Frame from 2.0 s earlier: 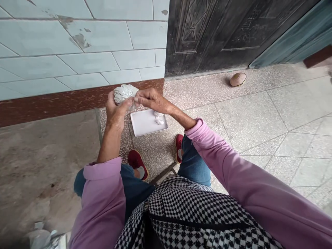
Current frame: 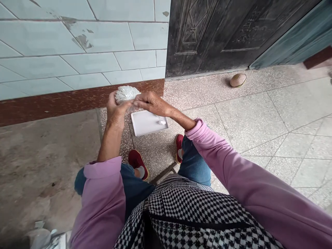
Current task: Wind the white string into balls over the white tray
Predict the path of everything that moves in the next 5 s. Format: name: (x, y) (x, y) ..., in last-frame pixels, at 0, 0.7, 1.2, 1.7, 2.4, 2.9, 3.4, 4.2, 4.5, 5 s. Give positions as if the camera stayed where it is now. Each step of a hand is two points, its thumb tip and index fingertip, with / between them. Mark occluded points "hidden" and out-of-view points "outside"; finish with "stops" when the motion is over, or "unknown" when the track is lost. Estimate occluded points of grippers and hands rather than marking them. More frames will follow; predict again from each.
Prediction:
large white string ball: (127, 96) (134, 98) (122, 92) (129, 99) (131, 96) (125, 93) (119, 95) (137, 94) (137, 94) (133, 91)
tiny white string ball: (162, 122) (161, 119) (157, 122) (152, 125) (148, 127) stops
left hand: (135, 100)/(122, 92) (127, 98)/(129, 88) (127, 94)/(114, 91) (137, 100)/(123, 92) (128, 91)/(125, 94) (108, 85)/(125, 87) (100, 84)/(120, 91) (136, 94)/(133, 90) (139, 94)/(135, 87) (135, 85)/(130, 84)
right hand: (128, 104)/(139, 109) (136, 84)/(148, 92) (132, 109)/(136, 115) (131, 87)/(143, 98) (130, 82)/(147, 89) (133, 84)/(144, 93) (133, 97)/(134, 103) (145, 103)/(146, 105) (145, 100)/(149, 103) (140, 108)/(143, 114)

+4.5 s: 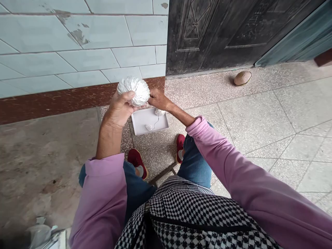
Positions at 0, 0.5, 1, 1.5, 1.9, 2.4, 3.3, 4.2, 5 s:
large white string ball: (134, 91) (131, 88) (146, 99) (152, 100) (141, 92) (133, 92) (137, 101) (127, 88) (126, 91)
tiny white string ball: (148, 127) (150, 127) (148, 119) (149, 119) (148, 120) (148, 120) (146, 123) (143, 130) (148, 130)
left hand: (135, 91)/(133, 85) (132, 82)/(129, 82) (145, 89)/(147, 92) (142, 92)/(154, 93) (132, 96)/(138, 83) (133, 99)/(126, 84) (148, 110)/(134, 93) (129, 90)/(124, 79) (139, 96)/(118, 87)
right hand: (144, 99)/(148, 101) (138, 107)/(142, 113) (138, 75)/(150, 86) (137, 72)/(153, 86) (131, 86)/(137, 91) (133, 88)/(144, 97) (126, 88)/(145, 99) (130, 90)/(145, 97) (126, 88)/(142, 99)

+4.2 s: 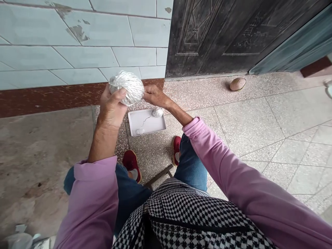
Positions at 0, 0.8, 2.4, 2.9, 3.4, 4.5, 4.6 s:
large white string ball: (127, 89) (125, 91) (124, 92) (142, 106) (141, 103) (139, 107) (141, 109)
tiny white string ball: (141, 131) (146, 132) (148, 132) (148, 132) (148, 130) (141, 129) (141, 128)
left hand: (130, 90)/(124, 79) (138, 97)/(117, 86) (138, 102)/(118, 85) (144, 115)/(139, 94) (145, 114)/(141, 89) (143, 108)/(137, 98) (143, 109)/(141, 99)
right hand: (130, 90)/(144, 97) (126, 88)/(142, 100) (124, 86)/(140, 100) (124, 82)/(148, 91) (131, 79)/(145, 90) (125, 82)/(146, 91) (127, 80)/(148, 91)

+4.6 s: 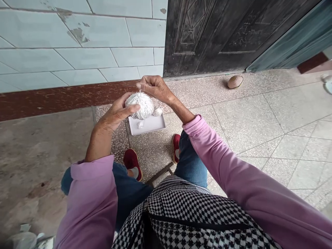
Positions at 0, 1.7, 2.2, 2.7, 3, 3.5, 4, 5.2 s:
large white string ball: (140, 106) (138, 103) (143, 109) (121, 88) (114, 88) (140, 107) (122, 89) (142, 108)
left hand: (142, 106)/(139, 97) (136, 99)/(138, 97) (140, 107)/(145, 104) (117, 91)/(123, 84) (118, 89)/(107, 82) (142, 108)/(141, 101) (115, 93)/(121, 85) (143, 110)/(143, 102)
right hand: (125, 78)/(146, 89) (127, 72)/(146, 90) (125, 75)/(146, 88) (127, 91)/(138, 97) (119, 101)/(133, 108) (125, 79)/(145, 89) (122, 88)/(140, 92) (125, 81)/(142, 90)

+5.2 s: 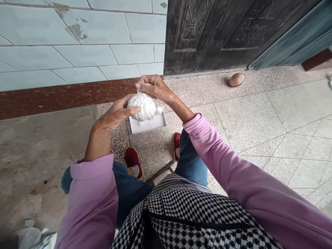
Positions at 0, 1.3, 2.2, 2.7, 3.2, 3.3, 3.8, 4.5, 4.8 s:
large white string ball: (142, 107) (136, 101) (113, 82) (125, 92) (141, 107) (139, 105) (117, 83) (117, 88) (110, 84)
tiny white string ball: (141, 124) (148, 128) (149, 123) (157, 125) (159, 124) stops
left hand: (142, 109)/(143, 100) (138, 101)/(135, 93) (108, 83)/(112, 83) (130, 95)/(119, 83) (139, 111)/(141, 98) (136, 109)/(140, 96) (107, 83)/(114, 81) (109, 90)/(112, 80) (111, 89)/(104, 80)
right hand: (125, 79)/(142, 88) (122, 73)/(141, 86) (117, 84)/(136, 98) (122, 82)/(137, 95) (132, 85)/(143, 89) (128, 82)/(141, 88) (131, 93)/(127, 91) (114, 99)/(138, 104) (121, 95)/(130, 102)

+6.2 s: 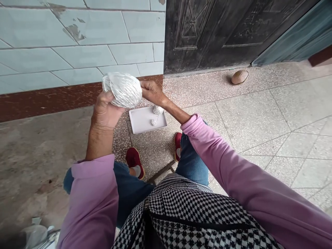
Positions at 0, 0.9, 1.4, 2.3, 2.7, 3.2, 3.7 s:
large white string ball: (122, 90) (138, 105) (124, 91) (133, 100) (140, 106) (116, 85) (118, 92)
tiny white string ball: (154, 122) (147, 121) (150, 117) (149, 120) (148, 119) (146, 117) (148, 129)
left hand: (116, 94)/(121, 83) (139, 110)/(134, 96) (119, 97)/(119, 83) (138, 103)/(127, 93) (138, 109)/(138, 97) (110, 89)/(115, 77) (127, 92)/(106, 85)
right hand: (126, 84)/(141, 92) (130, 74)/(140, 88) (126, 79)/(141, 93) (120, 83)/(141, 95) (124, 78)/(146, 89) (128, 86)/(140, 94) (123, 97)/(132, 106)

